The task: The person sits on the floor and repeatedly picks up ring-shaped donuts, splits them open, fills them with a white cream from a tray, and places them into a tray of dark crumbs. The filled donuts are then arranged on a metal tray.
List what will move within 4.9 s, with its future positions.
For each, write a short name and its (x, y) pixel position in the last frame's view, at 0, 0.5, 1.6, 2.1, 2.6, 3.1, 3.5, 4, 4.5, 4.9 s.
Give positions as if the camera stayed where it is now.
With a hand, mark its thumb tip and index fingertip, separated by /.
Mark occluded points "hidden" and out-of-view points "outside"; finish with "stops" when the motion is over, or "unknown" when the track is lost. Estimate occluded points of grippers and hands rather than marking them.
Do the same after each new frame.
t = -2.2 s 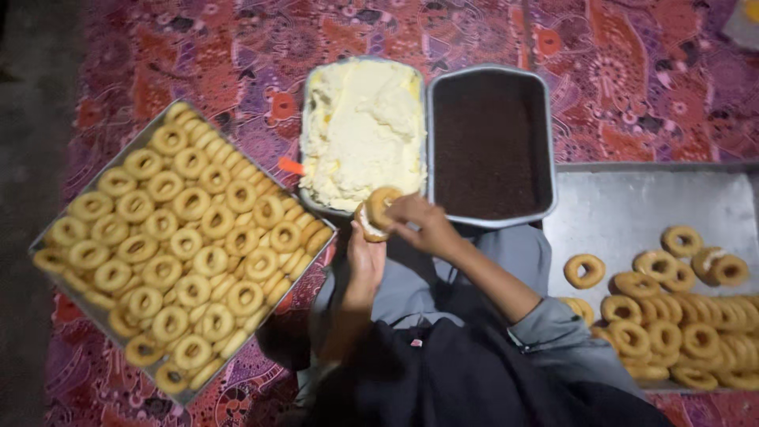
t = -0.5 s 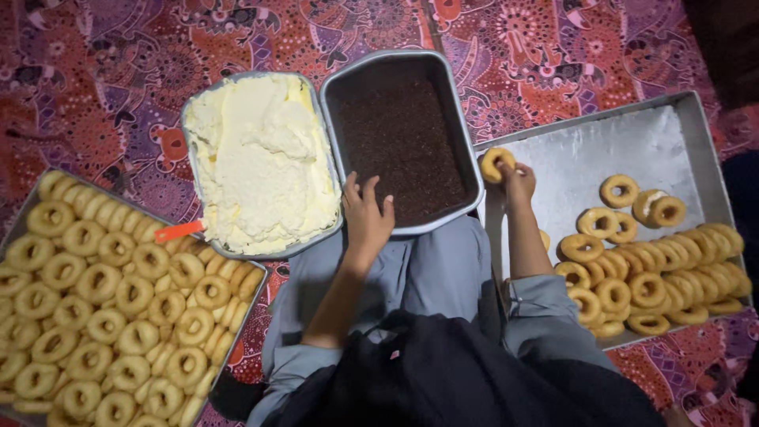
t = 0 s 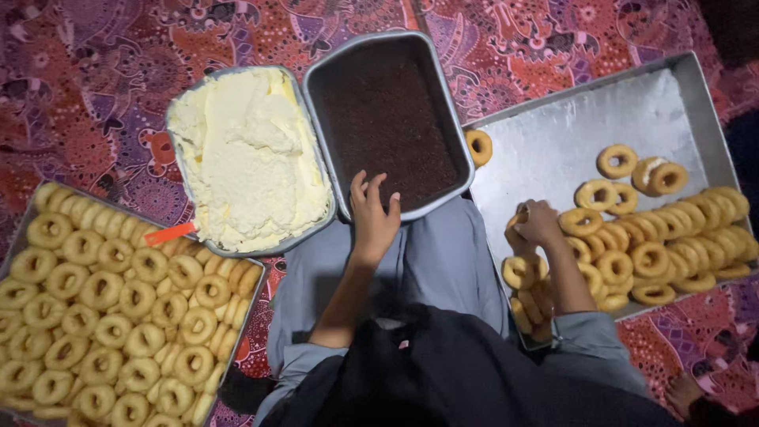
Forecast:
golden ring donut: (517, 231) (532, 197) (272, 297) (262, 269) (262, 276) (281, 267) (343, 224) (376, 160) (399, 163) (507, 174)
golden ring donut: (522, 221) (545, 189) (278, 282) (256, 218) (247, 252) (269, 265) (359, 194) (415, 175) (396, 180) hidden
left hand: (396, 199)/(382, 177) (418, 214)/(409, 193) (260, 278)/(282, 256) (241, 280)/(260, 258) (241, 276)/(256, 251) (267, 254)/(281, 235) (326, 221)/(341, 208) (374, 165)/(373, 159) (379, 172)/(391, 161) (372, 175)/(369, 165)
right hand: (514, 224)/(522, 211) (530, 198)/(547, 191) (280, 277)/(277, 259) (269, 241)/(253, 231) (267, 264)/(254, 257) (294, 278)/(276, 272) (369, 201)/(364, 188) (432, 168)/(418, 157) (415, 163)/(414, 152) (509, 174)/(514, 172)

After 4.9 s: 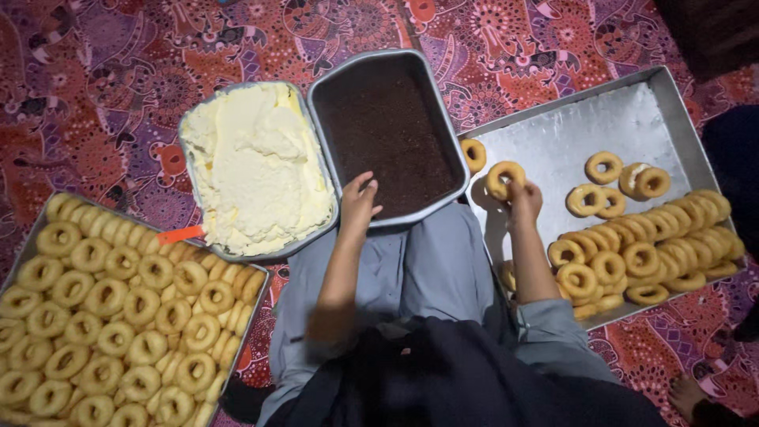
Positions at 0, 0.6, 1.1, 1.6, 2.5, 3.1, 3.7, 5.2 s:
golden ring donut: (505, 179) (477, 192) stops
cream-smeared ring donut: (634, 180) (634, 180) (634, 180) (466, 198) (248, 277) (379, 175) (392, 158) (488, 152)
golden ring donut: (652, 183) (652, 183) (647, 190) (488, 195) (247, 224) (415, 178) (387, 174) hidden
golden ring donut: (610, 203) (610, 203) (610, 203) (610, 203) (610, 203) (610, 203) (610, 203) (592, 204)
left hand: (376, 182)/(373, 174) (386, 183)/(384, 173) (389, 172)/(389, 163) (408, 198)/(430, 198) (230, 297)/(240, 267) (383, 189)/(375, 183) (376, 167)/(388, 157) (384, 181)/(381, 171)
right hand: (508, 181)/(512, 179) (612, 186)/(632, 186) (637, 172)/(643, 186) (491, 197)/(487, 178) (257, 239)/(249, 232) (423, 178)/(420, 174) (408, 158)/(413, 143) (577, 197)/(598, 191)

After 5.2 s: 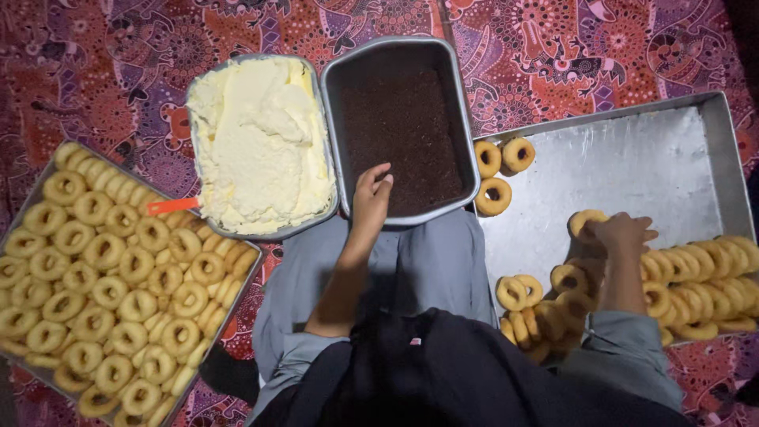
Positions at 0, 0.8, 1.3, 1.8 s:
golden ring donut: (587, 224) (244, 306) (248, 273) (247, 269)
golden ring donut: (608, 231) (255, 309) (227, 227) (214, 261)
left hand: (388, 180)/(387, 169) (248, 293)/(246, 273) (235, 274)/(252, 253) (227, 271)/(248, 247)
right hand: (593, 220)/(617, 218) (275, 291)/(268, 277) (251, 237)/(245, 222) (249, 258)/(238, 247)

